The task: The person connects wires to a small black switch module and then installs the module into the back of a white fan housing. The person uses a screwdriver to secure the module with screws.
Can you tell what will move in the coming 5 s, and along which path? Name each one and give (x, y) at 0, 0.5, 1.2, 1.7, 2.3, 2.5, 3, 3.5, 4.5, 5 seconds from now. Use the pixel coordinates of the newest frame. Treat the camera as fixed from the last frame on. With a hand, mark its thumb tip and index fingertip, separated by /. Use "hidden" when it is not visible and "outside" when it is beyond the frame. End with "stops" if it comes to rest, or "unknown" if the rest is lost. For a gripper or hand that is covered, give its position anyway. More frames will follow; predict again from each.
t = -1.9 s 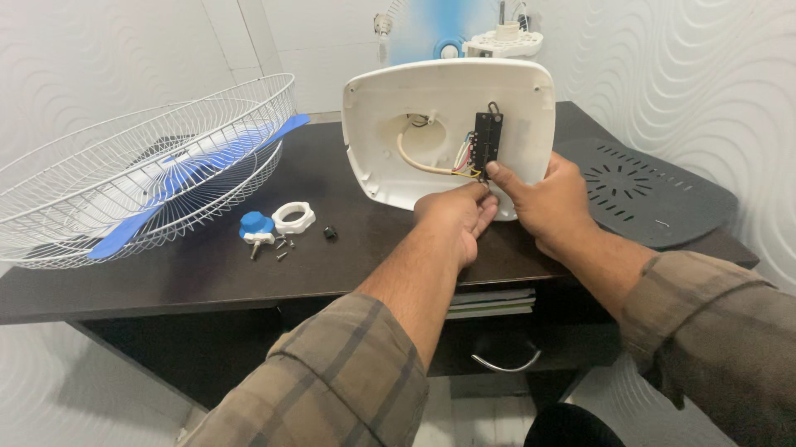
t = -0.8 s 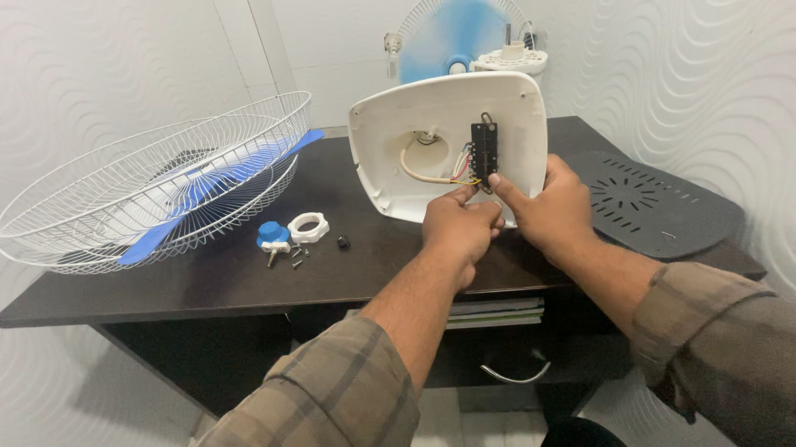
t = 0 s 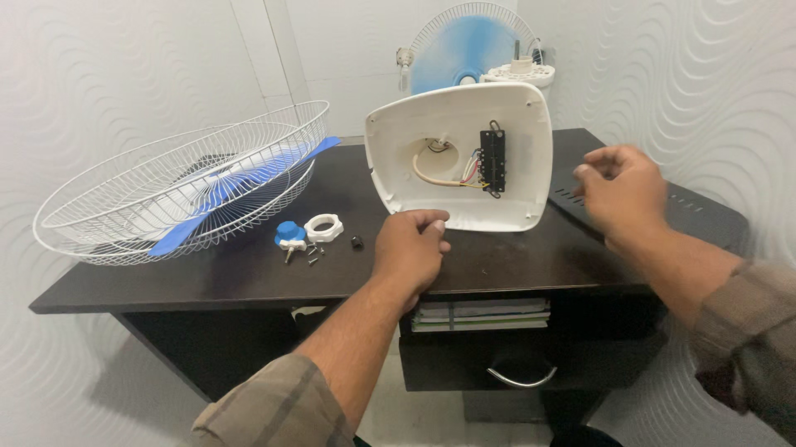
white fan housing: (460, 156) (457, 161) (429, 158) (429, 158) (433, 162) (448, 161) (468, 159) stops
yellow-handled screwdriver: hidden hidden (515, 209) (522, 212) (539, 166) (561, 164) (589, 165) (550, 197) (463, 240) (463, 240)
left hand: (440, 226)/(446, 221) (397, 204)/(411, 211) (395, 195)/(412, 202) (417, 207)/(424, 218) (425, 224)/(428, 221) (424, 224)/(425, 218) (423, 227)/(424, 220) (427, 228)/(430, 219) (417, 221)/(427, 219) (420, 221)/(430, 219)
right hand: (583, 168)/(588, 161) (508, 190)/(512, 175) (531, 203)/(519, 178) (532, 224)/(544, 199) (491, 206)/(520, 185) (517, 202)/(541, 186) (540, 198)/(565, 185) (546, 201)/(555, 223) (458, 250)/(454, 241) (457, 251)/(457, 241)

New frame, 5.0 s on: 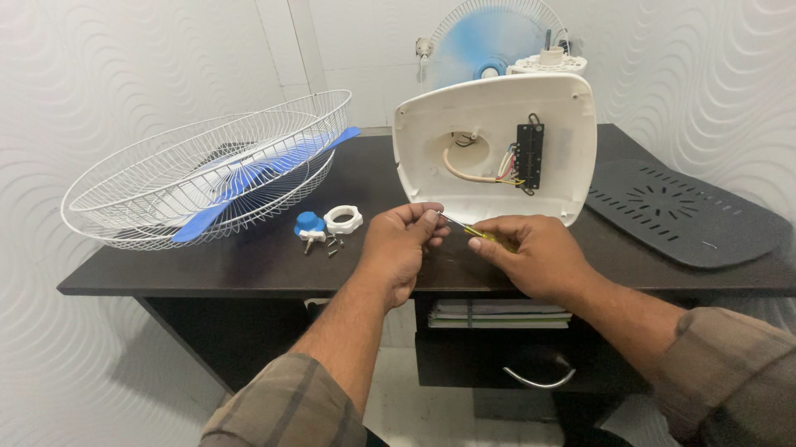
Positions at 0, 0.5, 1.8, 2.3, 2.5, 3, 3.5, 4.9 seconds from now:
yellow-handled screwdriver: (480, 233) (479, 235) (482, 240) (508, 252) (517, 262) (514, 253) (510, 248) (519, 246)
small metal screw: (440, 215) (445, 220) (447, 219) (470, 204) (497, 205) (521, 197) (519, 194) hidden
left hand: (436, 212)/(446, 211) (442, 219)/(451, 217) (443, 217)/(455, 215) (464, 198)/(468, 200) (490, 201)/(498, 207) (515, 195)/(523, 203) (514, 190)/(525, 199) (508, 193)/(515, 197)
right hand: (474, 244)/(473, 234) (477, 241)/(470, 242) (482, 236)/(472, 256) (495, 236)/(484, 253) (505, 240)/(497, 261) (511, 227)/(500, 245) (508, 220)/(499, 240) (509, 218)/(503, 239)

